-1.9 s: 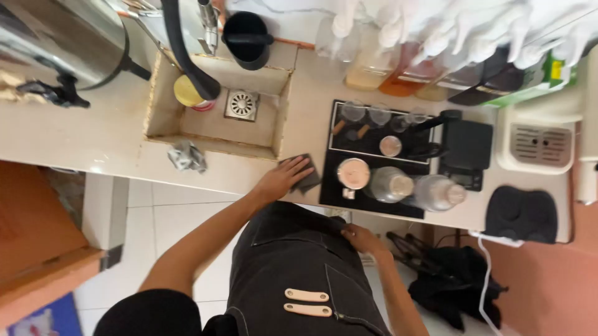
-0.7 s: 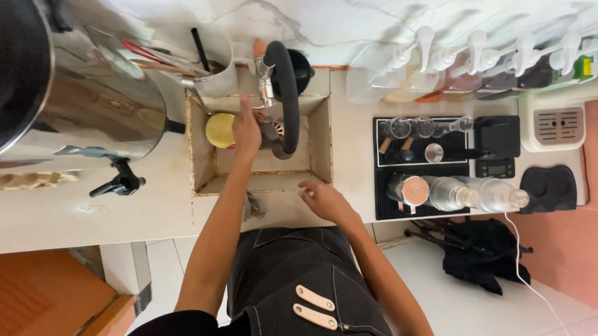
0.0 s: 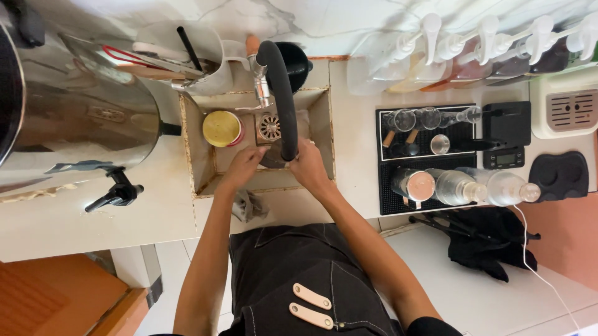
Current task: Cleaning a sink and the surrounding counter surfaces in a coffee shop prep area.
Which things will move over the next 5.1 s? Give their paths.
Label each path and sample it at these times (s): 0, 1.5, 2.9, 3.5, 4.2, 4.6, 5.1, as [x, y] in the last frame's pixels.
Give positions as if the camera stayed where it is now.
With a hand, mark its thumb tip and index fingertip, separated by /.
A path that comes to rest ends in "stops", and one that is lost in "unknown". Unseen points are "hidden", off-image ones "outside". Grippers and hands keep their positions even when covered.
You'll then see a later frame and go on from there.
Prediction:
dark gray cleaning cloth: [273, 159] [279, 167] [270, 149] [288, 167] [285, 167] [283, 167] [278, 158]
left hand: [264, 152]/[262, 154] [274, 151]/[272, 144] [253, 127]/[267, 128] [291, 140]/[299, 146] [276, 139]/[285, 144] [286, 136]/[296, 142] [269, 142]/[277, 145]
right hand: [291, 152]/[289, 146] [303, 131]/[299, 136] [263, 127]/[266, 138] [278, 143]/[277, 143] [269, 143]/[273, 144] [273, 141]/[272, 143] [288, 142]/[292, 139]

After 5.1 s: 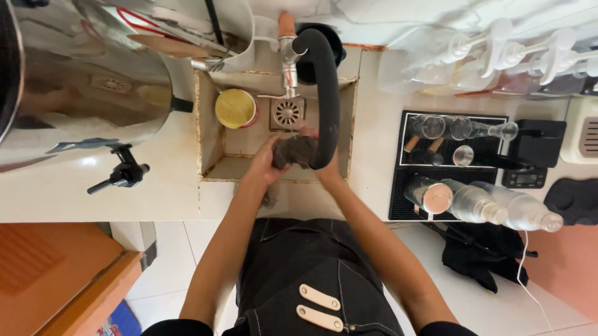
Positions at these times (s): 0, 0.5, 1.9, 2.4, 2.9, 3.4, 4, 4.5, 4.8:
dark gray cleaning cloth: [290, 153] [288, 161] [296, 152] [289, 153] [291, 155] [293, 140] [292, 143] [304, 157] [311, 165]
chrome faucet lever: [272, 96] [272, 96] [272, 96] [272, 96] [272, 96] [272, 96] [272, 96] [281, 69] [289, 83]
left hand: [282, 133]/[290, 137] [291, 143]/[296, 153] [293, 132]/[296, 142] [293, 120]/[297, 126] [287, 134]/[297, 140] [274, 125]/[276, 127] [275, 111]/[284, 111] [281, 98]/[267, 66] [286, 124]/[270, 99]
right hand: [303, 140]/[307, 137] [296, 137]/[300, 135] [315, 124]/[315, 134] [288, 129]/[289, 132] [299, 107]/[295, 125] [295, 137]/[295, 139] [303, 114]/[299, 134] [297, 137]/[298, 144] [304, 149]/[301, 152]

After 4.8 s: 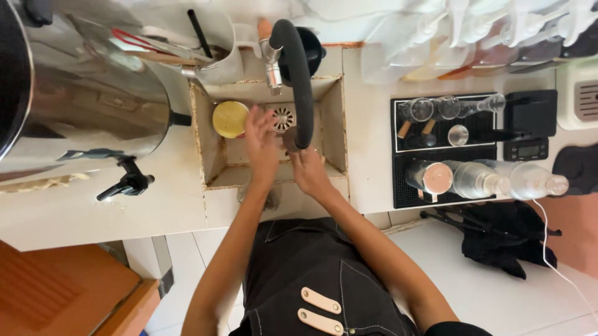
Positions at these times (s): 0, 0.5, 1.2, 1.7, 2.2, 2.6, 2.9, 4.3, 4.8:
dark gray cleaning cloth: [303, 164] [316, 176] [367, 173] [366, 109] [343, 184] [356, 189] [361, 141] [358, 138] [372, 177]
left hand: [273, 128]/[256, 107] [311, 193]/[301, 179] [327, 176]/[321, 167] [312, 192]/[309, 189] [289, 179]/[288, 173] [285, 181]/[287, 174] [288, 183]/[290, 175] [298, 173]/[301, 166] [320, 164]/[324, 158]
right hand: [295, 150]/[292, 154] [332, 161]/[329, 160] [353, 172]/[370, 154] [351, 103]/[367, 83] [325, 186]/[335, 164] [341, 190]/[349, 169] [346, 135]/[360, 116] [342, 147]/[339, 126] [358, 177]/[374, 158]

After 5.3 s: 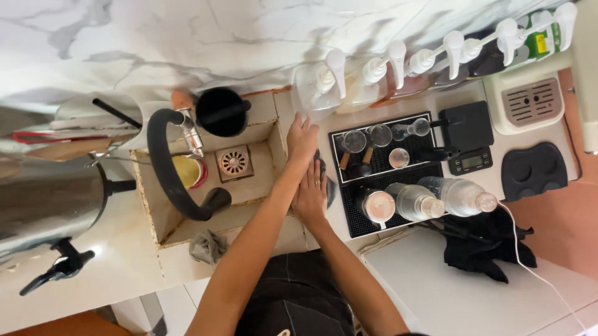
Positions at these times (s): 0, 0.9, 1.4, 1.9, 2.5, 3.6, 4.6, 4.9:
dark gray cleaning cloth: [320, 182] [314, 176] [296, 230] [296, 230] [233, 208] [232, 188] [194, 202] [216, 208]
chrome faucet lever: [199, 153] [199, 153] [199, 153] [185, 154] [170, 155] [167, 160] hidden hidden
left hand: [315, 125]/[299, 110] [220, 207]/[220, 199] [229, 211]/[228, 199] [194, 206]/[191, 193] [189, 156]/[183, 158] [171, 150]/[175, 152] [187, 187]/[189, 183] [220, 176]/[224, 178]
right hand: [296, 184]/[307, 163] [297, 178]/[307, 157] [275, 236]/[283, 212] [281, 237]/[283, 213] [218, 202]/[217, 197] [243, 195]/[234, 179] [207, 184]/[209, 183] [210, 192]/[214, 194]

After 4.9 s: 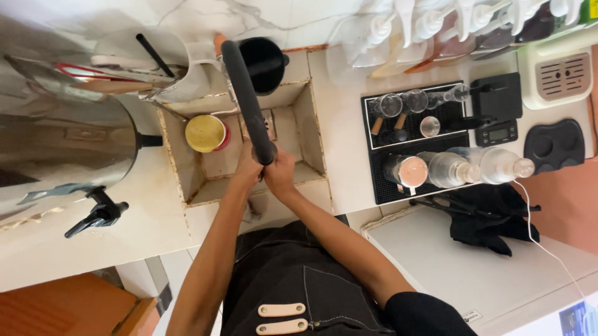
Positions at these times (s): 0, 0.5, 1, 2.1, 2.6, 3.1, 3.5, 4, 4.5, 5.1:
dark gray cleaning cloth: [263, 172] [267, 171] hidden hidden [271, 179] [263, 162] [262, 155] [265, 165] [283, 162] [303, 193]
chrome faucet lever: hidden [230, 110] [230, 110] [230, 110] [230, 110] [230, 110] [227, 108] [227, 106] [246, 103] hidden
left hand: [263, 140]/[267, 143] [261, 146]/[274, 149] [259, 142]/[267, 147] [272, 140]/[268, 148] [276, 156]/[277, 163] [236, 150]/[236, 147] [232, 113]/[232, 104] [230, 114]/[218, 94] [246, 130]/[240, 116] [285, 175]/[276, 177]
right hand: [260, 154]/[263, 157] [297, 129]/[285, 145] [258, 148]/[263, 145] [265, 148]/[268, 145] [285, 133]/[276, 139] [266, 144]/[263, 145] [263, 136]/[252, 141] [259, 146]/[258, 150] [286, 143]/[281, 153] [321, 187]/[319, 190]

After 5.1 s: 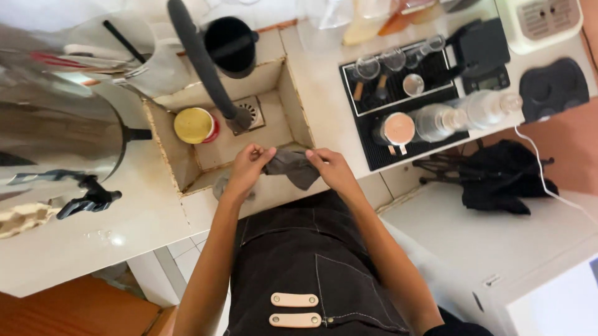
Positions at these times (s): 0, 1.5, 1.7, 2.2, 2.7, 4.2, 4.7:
dark gray cleaning cloth: [292, 166] outside outside outside [509, 335] [505, 65] hidden
left hand: [272, 151]/[265, 156] [465, 332]/[476, 325] outside outside [536, 334]/[533, 327] [537, 184]/[537, 188] [517, 168]/[519, 170]
right hand: [308, 155]/[308, 161] outside outside outside outside/[511, 323] [504, 67]/[508, 54] unknown

